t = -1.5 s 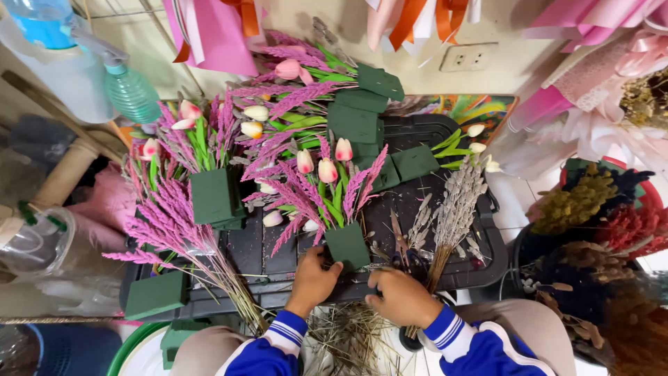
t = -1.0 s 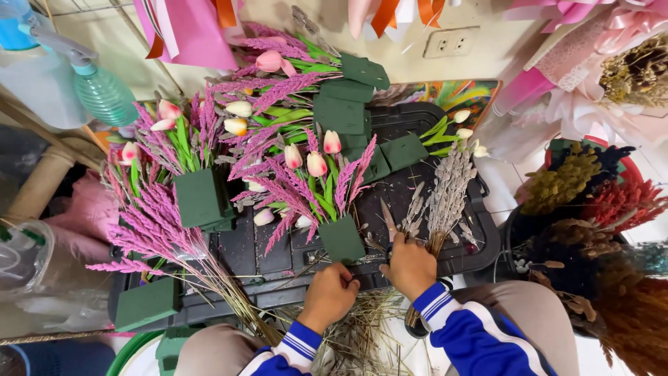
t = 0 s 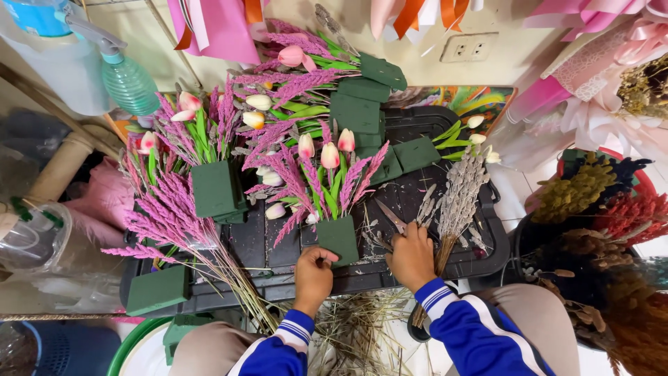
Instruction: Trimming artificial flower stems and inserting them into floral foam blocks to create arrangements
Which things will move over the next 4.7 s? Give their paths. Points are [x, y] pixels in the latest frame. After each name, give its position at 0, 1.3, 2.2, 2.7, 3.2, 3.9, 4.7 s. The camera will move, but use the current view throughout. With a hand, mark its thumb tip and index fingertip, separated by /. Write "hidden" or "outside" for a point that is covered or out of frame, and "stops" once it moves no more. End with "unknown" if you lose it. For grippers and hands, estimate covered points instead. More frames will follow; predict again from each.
gray dried flower sprig: [375, 239] [383, 221] [377, 217] [366, 224] [363, 222] [351, 219] [316, 217]
left hand: [327, 261]/[336, 261] [351, 262]/[348, 254] [373, 255]/[373, 252] [369, 251]/[373, 247] [363, 250]/[370, 248] [352, 243]/[354, 238] [326, 236]/[326, 232]
right hand: [390, 257]/[398, 252] [383, 232]/[384, 236] [377, 239]/[372, 239] [377, 238]/[375, 239] [371, 244]/[368, 238] [371, 247]/[367, 243] [393, 245]/[398, 238]

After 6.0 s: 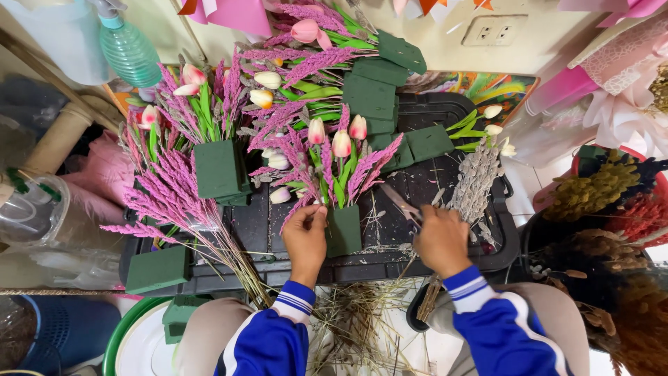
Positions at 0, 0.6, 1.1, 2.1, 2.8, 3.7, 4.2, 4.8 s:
green foam block arrangement with three tulips and pink sprigs: [340, 191] [340, 191] [340, 191] [340, 191] [340, 191] [337, 207] [346, 208] [346, 209]
scissors with dark blue handles: [407, 210] [395, 258] [389, 273] [395, 274] [408, 209] [409, 220] stops
gray dried flower sprig: [304, 192] [304, 206] [344, 262] [368, 282] [277, 204] [271, 191] [301, 243] [323, 218]
left hand: [323, 210]/[323, 206] [331, 219]/[332, 217] [366, 242]/[366, 241] [388, 256]/[388, 250] [314, 209]/[313, 207] [298, 207]/[297, 198] [322, 235]/[328, 231] [332, 232]/[328, 232]
right hand: [419, 239]/[425, 215] [393, 281]/[397, 271] [387, 268]/[365, 281] [383, 269]/[375, 286] [405, 231]/[425, 216] [359, 239]/[355, 227] [362, 240]/[356, 227] [361, 245]/[361, 227]

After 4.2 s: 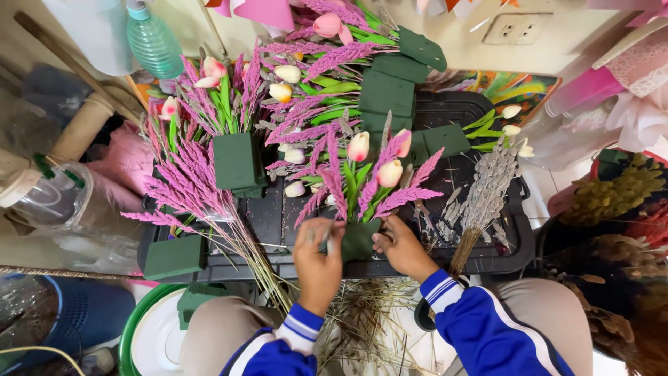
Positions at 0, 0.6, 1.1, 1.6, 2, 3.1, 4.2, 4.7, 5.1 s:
gray dried flower sprig: [317, 235] [338, 212] [335, 209] [334, 210] [332, 209] hidden hidden hidden hidden

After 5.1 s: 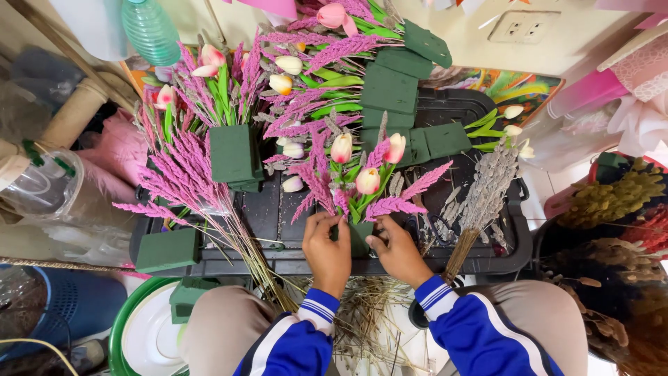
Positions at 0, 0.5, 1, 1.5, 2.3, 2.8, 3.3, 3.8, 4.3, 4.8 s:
green foam block arrangement with three tulips and pink sprigs: [357, 197] [354, 199] [352, 201] [361, 204] [372, 210] [373, 206] [375, 228] [374, 233] [348, 188] [291, 162]
left hand: [341, 221]/[339, 219] [339, 225]/[337, 224] [339, 227]/[338, 227] [340, 237]/[320, 219] [377, 237]/[366, 245] [369, 238]/[363, 215] [365, 240]/[357, 218] [372, 236]/[364, 218] [370, 228]/[359, 216] [316, 200]/[305, 194]
right hand: [369, 239]/[367, 223] [367, 238]/[367, 225] [365, 238]/[367, 224] [376, 227]/[378, 221] [392, 228]/[388, 221] [399, 218]/[392, 224] [411, 253]/[397, 207] [396, 225]/[390, 216] [430, 206]/[423, 199] [414, 231]/[426, 216]

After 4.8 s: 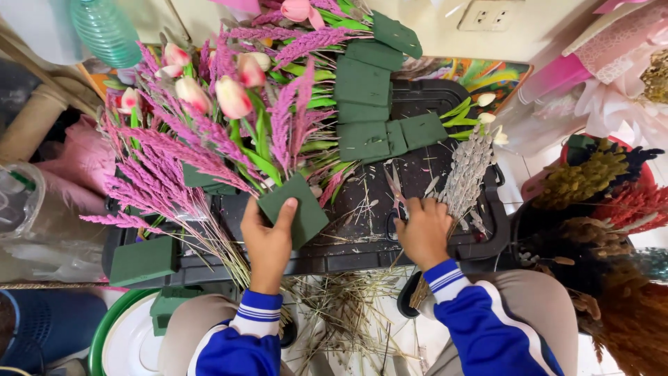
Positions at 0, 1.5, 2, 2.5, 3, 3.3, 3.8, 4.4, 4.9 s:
green foam block arrangement with three tulips and pink sprigs: [266, 162] [273, 169] [291, 174] [306, 177] [294, 171] [288, 171] [301, 173] stops
scissors with dark blue handles: [399, 198] [399, 198] [399, 198] [399, 198] [389, 195] [394, 197] [346, 255] [348, 258] [333, 266]
left hand: [295, 199]/[283, 194] [301, 202]/[288, 198] [313, 209]/[302, 198] [323, 212]/[315, 203] [306, 211]/[297, 209] [302, 210]/[291, 208] [312, 207]/[297, 221] [312, 207]/[295, 223] [310, 211]/[300, 204]
right hand: [397, 224]/[408, 208] [374, 212]/[374, 207] [377, 208]/[376, 206] [395, 204]/[385, 202] [399, 228]/[409, 206] [406, 225]/[424, 201] [372, 266]/[368, 267] [359, 276]/[363, 263] [366, 231]/[379, 244]

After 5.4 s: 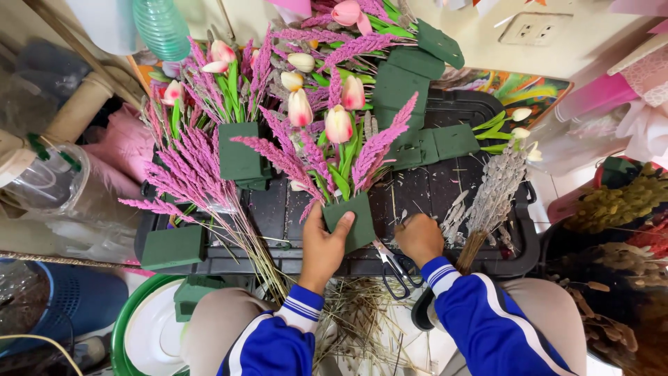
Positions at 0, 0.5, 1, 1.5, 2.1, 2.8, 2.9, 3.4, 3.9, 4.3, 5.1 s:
green foam block arrangement with three tulips and pink sprigs: [341, 180] [343, 179] [367, 191] [372, 192] [373, 194] [377, 197] [375, 196] [332, 183] [311, 176] [314, 174] [337, 177]
short gray dried flower bud stem: [403, 216] [404, 214] [403, 201] [382, 207] [369, 215] [368, 214] [366, 214] hidden hidden hidden hidden
left hand: [354, 212]/[346, 205] [351, 213]/[340, 204] [377, 227]/[357, 213] [382, 232]/[365, 218] [376, 229]/[364, 221] [377, 235]/[368, 225] [375, 233]/[368, 220] [343, 220]/[328, 199] [330, 213]/[315, 194] [336, 215]/[322, 196] [352, 215]/[344, 203]
right hand: [398, 229]/[402, 235] [398, 230]/[401, 236] [398, 209]/[391, 211] [377, 215]/[375, 214] [369, 222]/[365, 222] [368, 224]/[366, 223] [366, 225]/[364, 224] [418, 228]/[413, 225] [409, 232]/[407, 230] [415, 223]/[412, 219] [414, 215]/[416, 214]

